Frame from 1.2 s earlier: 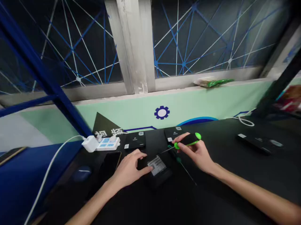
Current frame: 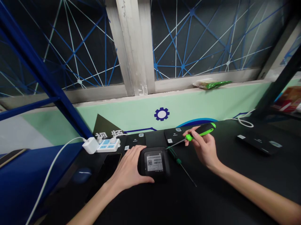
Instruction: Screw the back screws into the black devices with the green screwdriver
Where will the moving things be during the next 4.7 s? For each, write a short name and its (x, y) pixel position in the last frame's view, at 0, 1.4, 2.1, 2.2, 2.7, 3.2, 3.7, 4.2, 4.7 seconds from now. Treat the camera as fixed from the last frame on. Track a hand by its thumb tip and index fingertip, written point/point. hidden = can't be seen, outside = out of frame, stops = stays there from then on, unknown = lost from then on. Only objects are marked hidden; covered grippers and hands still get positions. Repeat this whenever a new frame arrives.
bright green and black screwdriver: (194, 134) (169, 133) (165, 139) (164, 139) (165, 139) (167, 136) (171, 136) (176, 131) (174, 135)
left hand: (153, 180)/(148, 148) (156, 181)/(152, 152) (155, 181)/(153, 153) (155, 181)/(153, 152) (155, 180)/(153, 152) (155, 179)/(153, 152) (155, 179)/(153, 153) (150, 162)/(146, 149) (153, 168)/(150, 151)
right hand: (192, 132)/(190, 132) (164, 137)/(165, 139) (163, 151)/(162, 152) (162, 151)/(162, 152) (164, 150)/(162, 152) (165, 150)/(162, 150) (165, 149)/(166, 148) (169, 145)/(169, 143) (166, 148)/(167, 145)

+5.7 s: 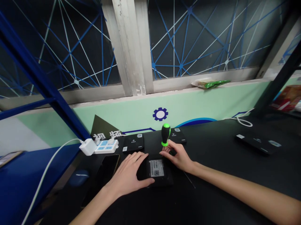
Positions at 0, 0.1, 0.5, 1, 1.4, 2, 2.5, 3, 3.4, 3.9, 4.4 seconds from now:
bright green and black screwdriver: (165, 139) (164, 141) (165, 140) (163, 139) (176, 137) (171, 137) (168, 138) (168, 141) stops
left hand: (152, 181)/(149, 155) (153, 180)/(149, 155) (153, 180)/(149, 155) (153, 180)/(155, 158) (148, 169)/(150, 160) (149, 171)/(152, 153) (151, 173)/(152, 156) (151, 177)/(151, 155) (152, 177)/(152, 155) unknown

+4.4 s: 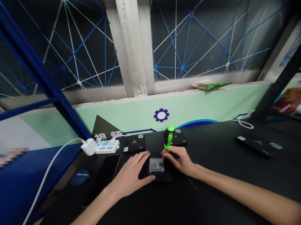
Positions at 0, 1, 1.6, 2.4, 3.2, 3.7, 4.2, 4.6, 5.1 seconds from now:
right hand: (165, 155)/(163, 158) (164, 153)/(165, 158) (164, 153)/(164, 158) (165, 153)/(165, 159) (164, 154)/(164, 158) (165, 154)/(161, 155) (165, 151)/(159, 151) (161, 155)/(164, 155) (161, 154)/(165, 155)

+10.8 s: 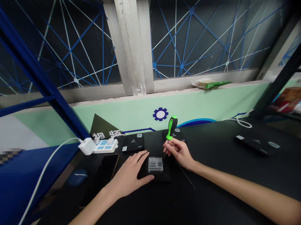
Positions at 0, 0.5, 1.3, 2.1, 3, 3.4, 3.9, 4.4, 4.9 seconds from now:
black device with white label: (156, 167) (156, 166) (156, 167) (157, 177) (154, 165) stops
bright green and black screwdriver: (171, 133) (167, 141) (176, 134) (181, 129) stops
left hand: (153, 177)/(152, 154) (153, 176)/(152, 153) (153, 177)/(151, 153) (152, 193)/(151, 159) (152, 179)/(148, 148) stops
right hand: (166, 145)/(164, 147) (166, 152)/(162, 154) (169, 145)/(165, 146) (172, 137)/(169, 138) stops

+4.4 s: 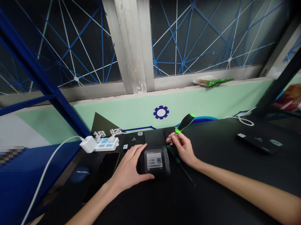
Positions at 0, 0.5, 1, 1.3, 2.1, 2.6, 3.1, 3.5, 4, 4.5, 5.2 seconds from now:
black device with white label: (155, 162) (155, 162) (156, 165) (156, 164) (156, 162) (155, 162) (156, 163) (156, 165) (156, 166) (157, 168) (156, 165)
bright green and black screwdriver: (182, 127) (182, 127) (184, 131) (187, 148) (186, 147) (186, 147) (187, 151) (188, 146) (197, 146) (189, 134) (187, 156)
left hand: (152, 175)/(148, 145) (153, 176)/(148, 144) (154, 175)/(151, 151) (154, 174)/(148, 150) (153, 178)/(147, 144) (153, 176)/(146, 148) (154, 175)/(148, 150) (151, 174)/(150, 150) (149, 167)/(147, 153) (147, 162)/(151, 156) (146, 160)/(150, 155)
right hand: (172, 136)/(169, 137) (173, 137)/(169, 137) (172, 137)/(169, 141) (168, 140)/(168, 148) (169, 139)/(169, 147) (169, 139)/(173, 150) (167, 143)/(170, 155) (170, 139)/(171, 149) (184, 134)/(181, 146) (182, 125)/(185, 131) (172, 143)/(179, 145)

